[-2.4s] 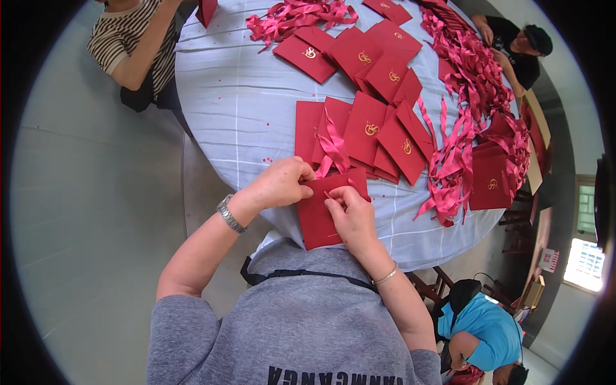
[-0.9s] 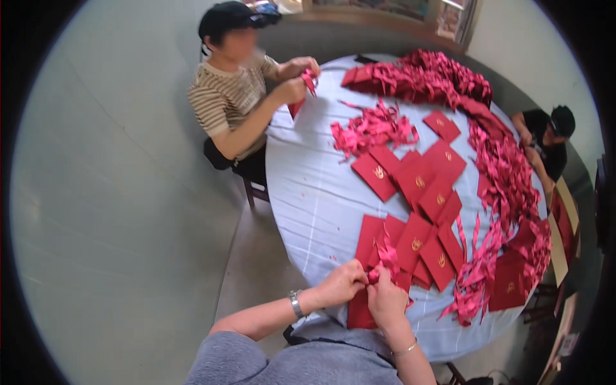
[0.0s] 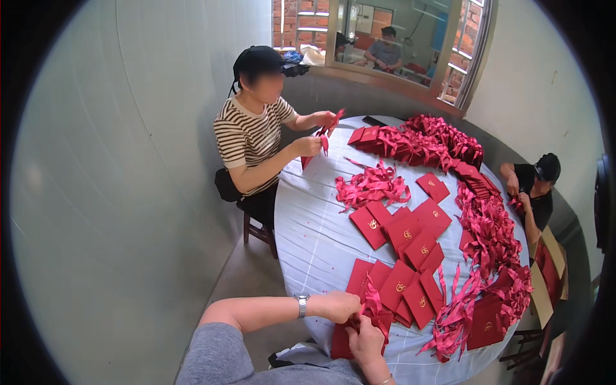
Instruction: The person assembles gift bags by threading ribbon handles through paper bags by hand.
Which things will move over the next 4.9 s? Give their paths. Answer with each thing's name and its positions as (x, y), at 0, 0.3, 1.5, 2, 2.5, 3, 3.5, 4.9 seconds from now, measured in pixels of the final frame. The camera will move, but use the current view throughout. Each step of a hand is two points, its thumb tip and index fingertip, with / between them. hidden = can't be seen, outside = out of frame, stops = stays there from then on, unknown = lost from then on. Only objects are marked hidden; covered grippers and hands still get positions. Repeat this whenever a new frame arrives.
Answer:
red paper gift bag with gold logo: (352, 337) (349, 332) (363, 324) (362, 332) (373, 336) (373, 338) (365, 329) (496, 339)
pink satin ribbon: (369, 314) (364, 308) (352, 305) (354, 299) (375, 314) (374, 314) (361, 313) (501, 337)
left hand: (346, 316)/(349, 316) (340, 314)/(342, 315) (351, 312)/(348, 308) (364, 320)/(364, 317) (372, 330)/(370, 327) (372, 331)/(370, 330) (349, 312)/(352, 301) (419, 358)/(435, 347)
right hand: (348, 328)/(358, 317) (349, 333)/(349, 322) (329, 357)/(326, 345) (366, 338)/(367, 332) (385, 312)/(387, 312) (380, 312)/(379, 315) (396, 323)/(396, 317) (491, 354)/(497, 349)

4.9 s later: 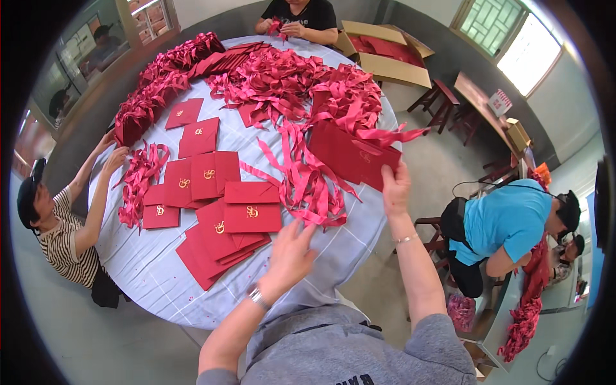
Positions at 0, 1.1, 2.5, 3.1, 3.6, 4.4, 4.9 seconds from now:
red paper gift bag with gold logo: (360, 157) (332, 154) stops
red paper gift bag with gold logo: (252, 208) (252, 208) (250, 232) (262, 266) (237, 284) (275, 283) (264, 291)
pink satin ribbon: hidden hidden (299, 232) (317, 234) (299, 263) (282, 209) hidden
left hand: (312, 248)/(311, 225) (317, 218)/(303, 194) (235, 243)/(215, 233) (241, 251)/(242, 236) (215, 273)/(210, 264) (258, 263)/(257, 256) (255, 274)/(256, 266)
right hand: (381, 167)/(382, 157) (350, 182)/(367, 169) (306, 190)/(295, 189) (331, 215)/(329, 214) (299, 284)/(291, 282) (267, 191)/(266, 195) (269, 272)/(269, 270)

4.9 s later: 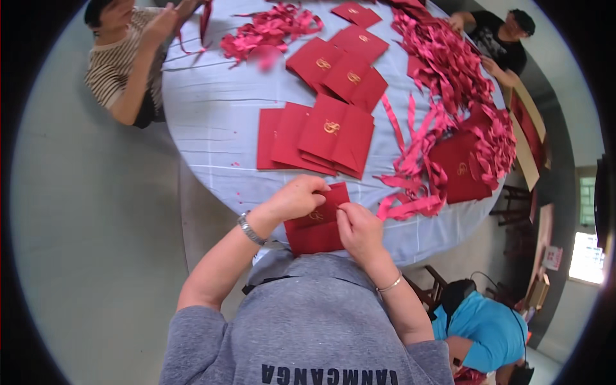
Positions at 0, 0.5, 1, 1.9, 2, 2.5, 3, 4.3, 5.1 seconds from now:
right hand: (342, 210)/(343, 209) (338, 213)/(341, 212) (338, 203)/(339, 207) (336, 202)/(340, 204) (338, 202)/(341, 203) (335, 203)/(341, 204) (332, 203)/(337, 203) (332, 200)/(337, 201) (334, 192)/(338, 192)

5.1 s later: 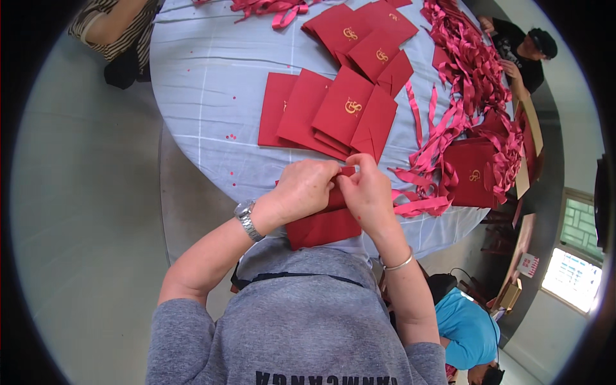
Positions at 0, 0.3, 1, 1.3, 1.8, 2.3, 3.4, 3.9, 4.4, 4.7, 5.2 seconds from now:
red paper gift bag with gold logo: (321, 210) (316, 213) (319, 214) (325, 217) (329, 212) (333, 215) (335, 216) (327, 216) (330, 215) (331, 218) (341, 210)
pink satin ribbon: hidden hidden hidden hidden (338, 165) (342, 171) (377, 228) (339, 174) (340, 172) (344, 171) (345, 165)
left hand: (327, 181)/(330, 176) (336, 182)/(337, 175) (343, 184)/(341, 179) (346, 191)/(348, 189) (319, 145)/(321, 147) (310, 194)/(307, 182) (307, 199)/(311, 192) (304, 197)/(308, 197) (306, 196)/(311, 195) (312, 199)/(316, 196) (311, 193)/(317, 188)
right hand: (342, 175)/(347, 174) (340, 177)/(344, 170) (343, 181)/(349, 169) (345, 196)/(358, 186) (348, 201)/(363, 183) (351, 202)/(365, 178) (413, 265)/(411, 250) (317, 205)/(321, 200) (320, 203)/(322, 199) (321, 200)/(323, 197) (325, 198)/(333, 180)

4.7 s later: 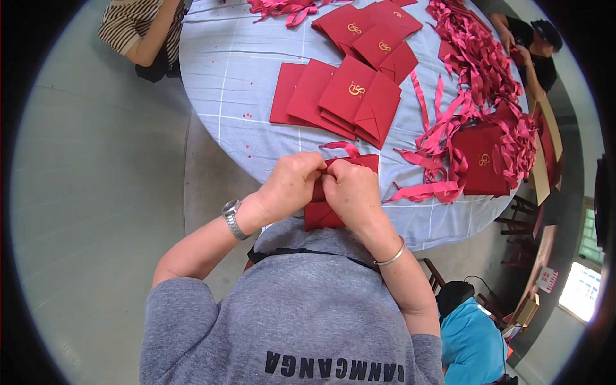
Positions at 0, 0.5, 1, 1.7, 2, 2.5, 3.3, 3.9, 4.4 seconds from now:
red paper gift bag with gold logo: (335, 193) (344, 185) (343, 184) (342, 169) (341, 168) (340, 168) (341, 170) (338, 178) (372, 147)
pink satin ribbon: (350, 152) (351, 145) (354, 154) (317, 145) (323, 147) (323, 147) (323, 147) (323, 145) (344, 84)
left hand: (316, 172)/(321, 169) (316, 166)/(322, 162) (313, 173)/(315, 172) (265, 104)/(266, 105) (278, 98)/(277, 84) (304, 107)/(310, 99) (320, 114)/(323, 109) (318, 161)/(319, 149) (275, 123)/(269, 108)
right hand: (326, 175)/(329, 173) (330, 174)/(337, 157) (319, 180)/(330, 168) (324, 217)/(321, 207) (324, 218)/(321, 208) (323, 219)/(321, 209) (322, 219)/(320, 209) (367, 176)/(380, 152) (364, 189)/(369, 183)

